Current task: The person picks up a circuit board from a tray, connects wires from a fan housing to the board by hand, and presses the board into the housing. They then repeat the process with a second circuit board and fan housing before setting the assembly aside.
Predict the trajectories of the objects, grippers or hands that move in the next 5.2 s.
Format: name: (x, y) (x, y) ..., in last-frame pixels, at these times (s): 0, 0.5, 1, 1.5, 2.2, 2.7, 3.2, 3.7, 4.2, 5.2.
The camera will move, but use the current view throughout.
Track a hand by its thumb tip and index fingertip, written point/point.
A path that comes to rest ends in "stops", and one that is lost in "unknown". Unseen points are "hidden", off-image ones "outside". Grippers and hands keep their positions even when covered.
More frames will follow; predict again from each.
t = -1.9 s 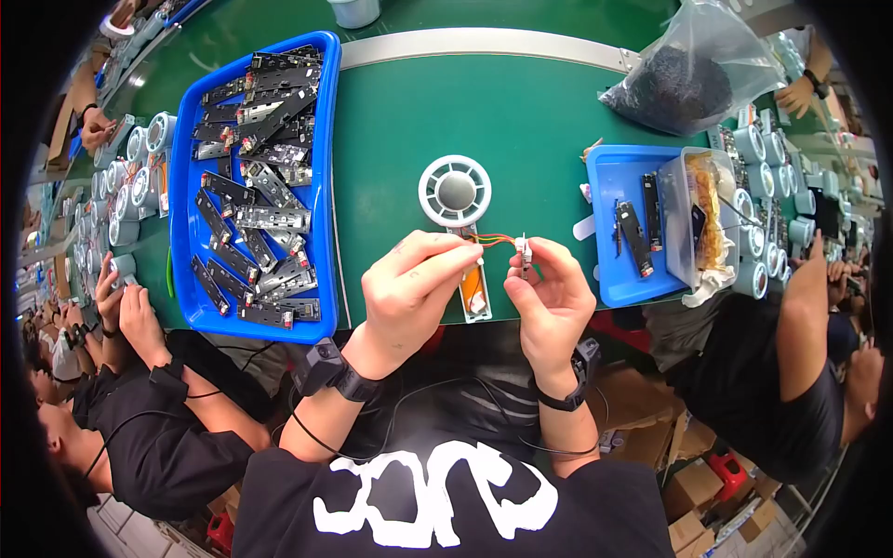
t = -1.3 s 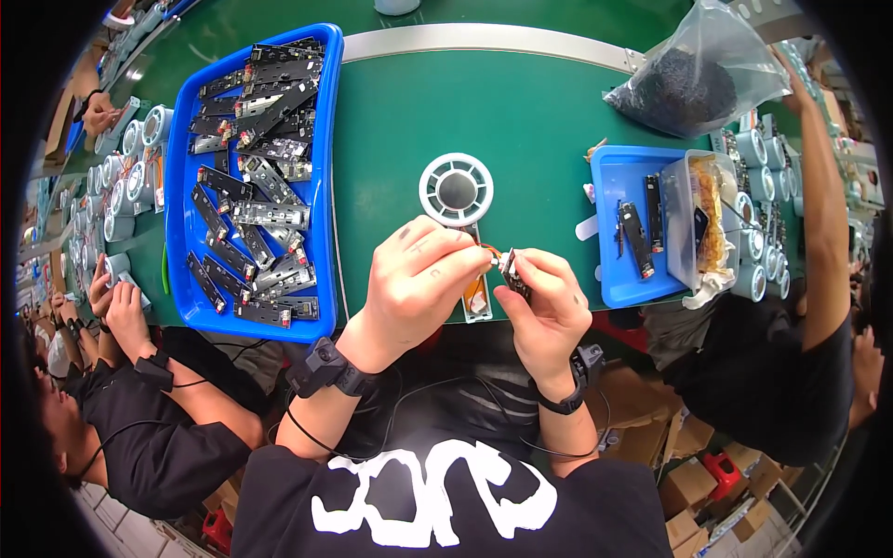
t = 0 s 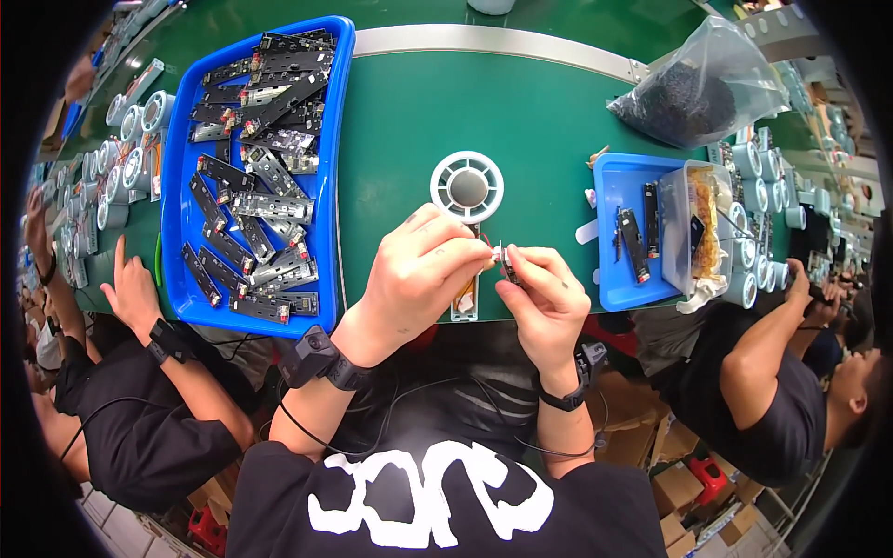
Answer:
light blue fan housing: (466, 216) (466, 216) (466, 216) (466, 216) (466, 216) (467, 213) (473, 210) (476, 205) (485, 204) (499, 139)
black circuit board: (505, 264) (503, 269) (489, 252) (492, 238) (495, 243) (489, 260) (476, 249) (481, 242) (489, 230) hidden
left hand: (482, 262)/(483, 249) (472, 268)/(490, 246) (464, 255)/(474, 226) (450, 241)/(454, 225) (442, 242)/(450, 226) (452, 253)/(462, 228) (434, 362)/(425, 387) (419, 319)/(413, 309) (424, 279)/(432, 266) (415, 295)/(416, 305)
right hand: (494, 284)/(506, 248) (494, 286)/(498, 252) (491, 277)/(493, 234) (485, 260)/(492, 219) (490, 265)/(495, 225) (480, 262)/(490, 230) (466, 246)/(479, 224) (466, 235)/(488, 222) (473, 225)/(494, 219) (494, 153)/(521, 176)

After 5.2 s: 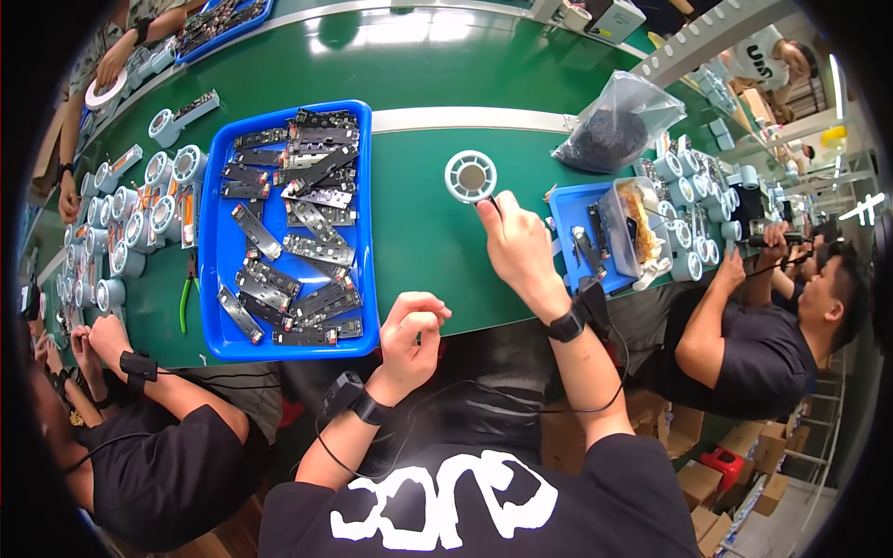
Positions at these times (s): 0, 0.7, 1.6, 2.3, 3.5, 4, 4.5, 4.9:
light blue fan housing: (479, 193) (471, 49) (601, 63) stops
light blue fan housing: hidden hidden hidden hidden (458, 199) (451, 180) (486, 202) (527, 187)
light blue fan housing: hidden hidden hidden hidden (479, 200) (488, 167) (508, 140) (538, 131)
left hand: (433, 316)/(437, 321) (436, 352)/(436, 355) (443, 346)/(441, 343) (463, 333)/(462, 327) (462, 336)/(459, 333) (463, 177)/(442, 152) (498, 195)/(492, 160) (509, 175)/(488, 156)
right hand: (478, 202)/(497, 218) (472, 54)/(498, 67) (406, 21)/(415, 11) (214, 198)/(164, 215) (485, 191)/(436, 171) (467, 211)/(490, 173) (501, 163)/(504, 147) (545, 143)/(544, 146)

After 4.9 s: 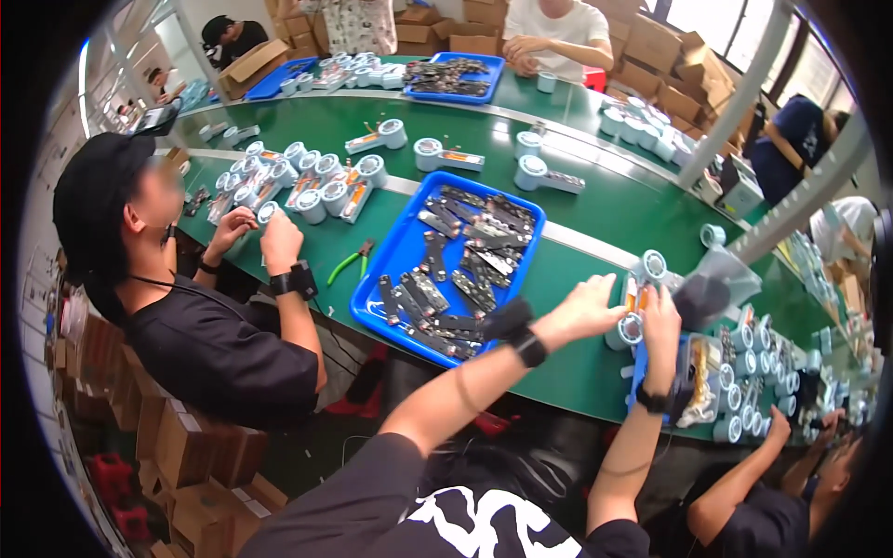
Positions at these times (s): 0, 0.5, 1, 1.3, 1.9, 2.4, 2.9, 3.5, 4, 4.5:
light blue fan housing: (366, 181) (366, 181) (359, 179) (367, 176) (619, 257) (626, 265) stops
light blue fan housing: (444, 156) (444, 156) (444, 156) (444, 156) (444, 156) (444, 156) (548, 182) (584, 306) (601, 308) (601, 308)
light blue fan housing: (381, 137) (381, 137) (381, 137) (381, 137) (381, 137) (381, 137) (381, 137) (381, 137) (502, 154) (587, 193)
left hand: (619, 302)/(610, 284) (364, 212)/(346, 202) (362, 207)/(344, 203) (369, 190)/(355, 189) (608, 280)/(592, 263) (560, 211)/(559, 196) (571, 197)/(564, 179) (599, 279)/(581, 287) (493, 150)/(478, 145) (572, 209)/(555, 205)
right hand: (652, 289)/(652, 292) (595, 395)/(599, 379) (582, 395)/(594, 377) (587, 406)/(602, 386) (595, 418)/(617, 398) (596, 422)/(615, 403) (576, 440)/(596, 421) (565, 432)/(581, 411) (568, 441)/(584, 421) (557, 430)/(573, 409)

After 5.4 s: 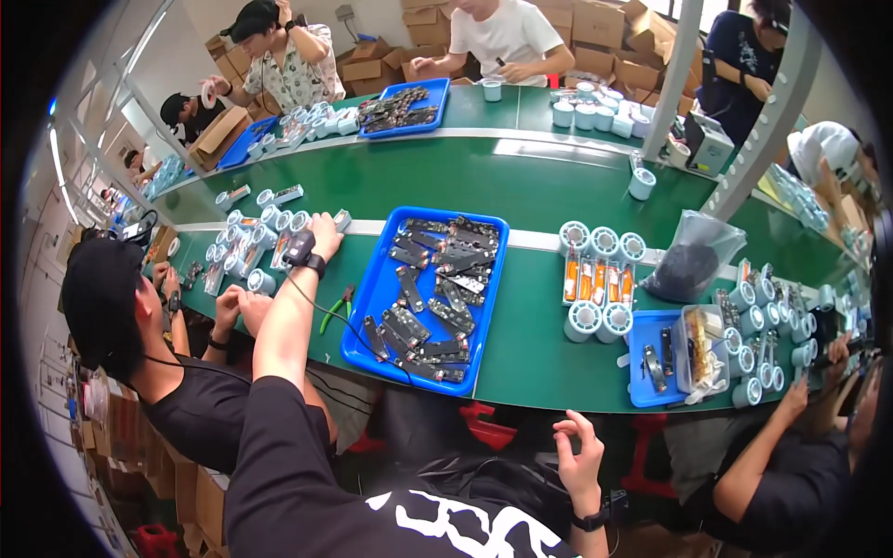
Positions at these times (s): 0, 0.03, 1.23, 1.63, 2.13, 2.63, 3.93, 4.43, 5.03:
light blue fan housing: (336, 223) (336, 224) (545, 354) stops
black circuit board: hidden hidden hidden (468, 314) (502, 442) (516, 401) (523, 374) stops
left hand: (347, 233)/(333, 220) (345, 233)/(331, 221) (497, 418)/(515, 398) (462, 421)/(463, 396) (484, 437)/(509, 411) (519, 414)/(527, 375) (523, 381)/(525, 360) (523, 384)/(530, 363) (528, 385)/(536, 364)
right hand: (564, 436)/(573, 413) (564, 436)/(573, 413) (509, 336)/(510, 316) (468, 323)/(477, 318) (501, 429)/(499, 422) (552, 390)/(555, 379) (535, 368)/(538, 363) (532, 374)/(535, 371) (535, 375)/(538, 371)

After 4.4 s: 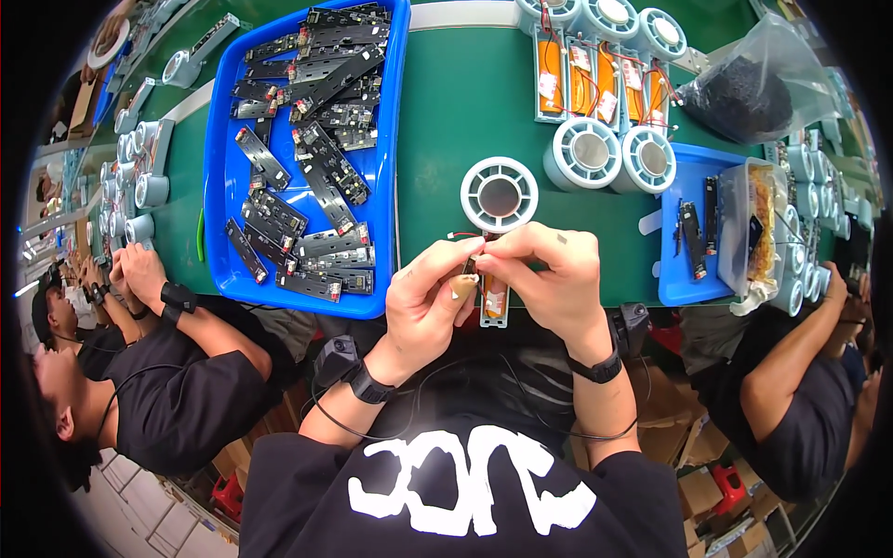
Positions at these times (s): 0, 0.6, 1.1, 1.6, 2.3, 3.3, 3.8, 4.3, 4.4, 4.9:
black circuit board: (470, 265) (476, 266) (477, 267) (478, 271) (567, 282) (542, 278) (547, 278) (549, 282) (549, 289) (567, 274)
left hand: (469, 280)/(476, 238) (480, 279)/(488, 240) (474, 285)/(481, 245) (473, 289)/(480, 247) (482, 294)/(502, 271) (517, 280)/(519, 271) (521, 278)/(521, 268) (520, 279)/(529, 263) (522, 277)/(536, 262) (480, 284)/(470, 244)
right hand: (483, 256)/(488, 252) (489, 256)/(493, 252) (488, 258)/(489, 251) (493, 261)/(495, 254) (547, 304)/(563, 252) (537, 293)/(543, 264) (537, 292)/(546, 263) (537, 296)/(543, 266) (537, 299)/(543, 269) (567, 268)/(561, 233)

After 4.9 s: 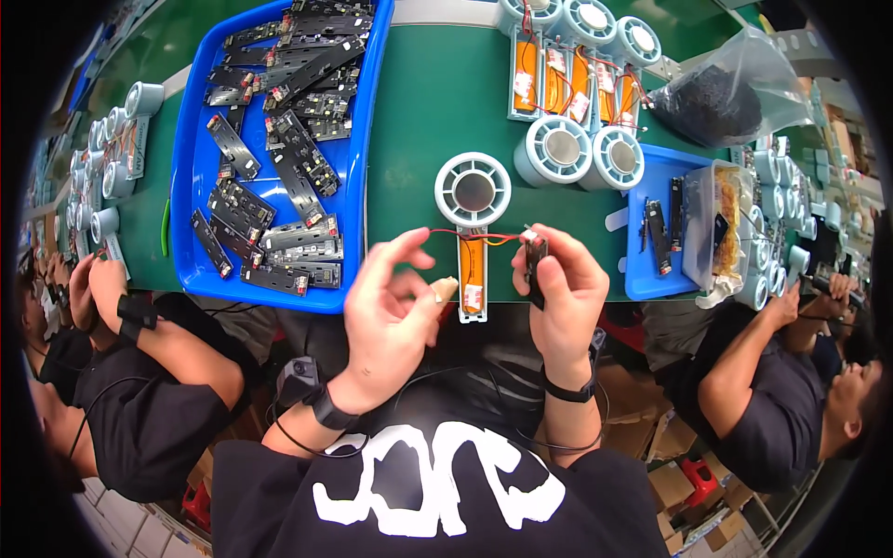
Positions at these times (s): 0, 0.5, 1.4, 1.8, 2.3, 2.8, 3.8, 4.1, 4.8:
black circuit board: (536, 269) (534, 262) (514, 269) (513, 270) (510, 272) (502, 280) (518, 282) (512, 272) (512, 262)
left hand: (450, 278)/(441, 238) (452, 257)/(460, 232) (490, 264)/(494, 257) (485, 264)/(507, 243) (487, 269)/(511, 248) (482, 280)/(506, 258) (454, 253)/(468, 225) (457, 254)/(470, 232) (456, 259)/(466, 237)
right hand: (537, 263)/(530, 230) (533, 263)/(534, 230) (504, 290)/(517, 254) (506, 284)/(511, 251) (506, 289)/(510, 258) (506, 295)/(507, 270) (515, 263)/(507, 244) (512, 268)/(510, 246) (504, 270)/(516, 252)

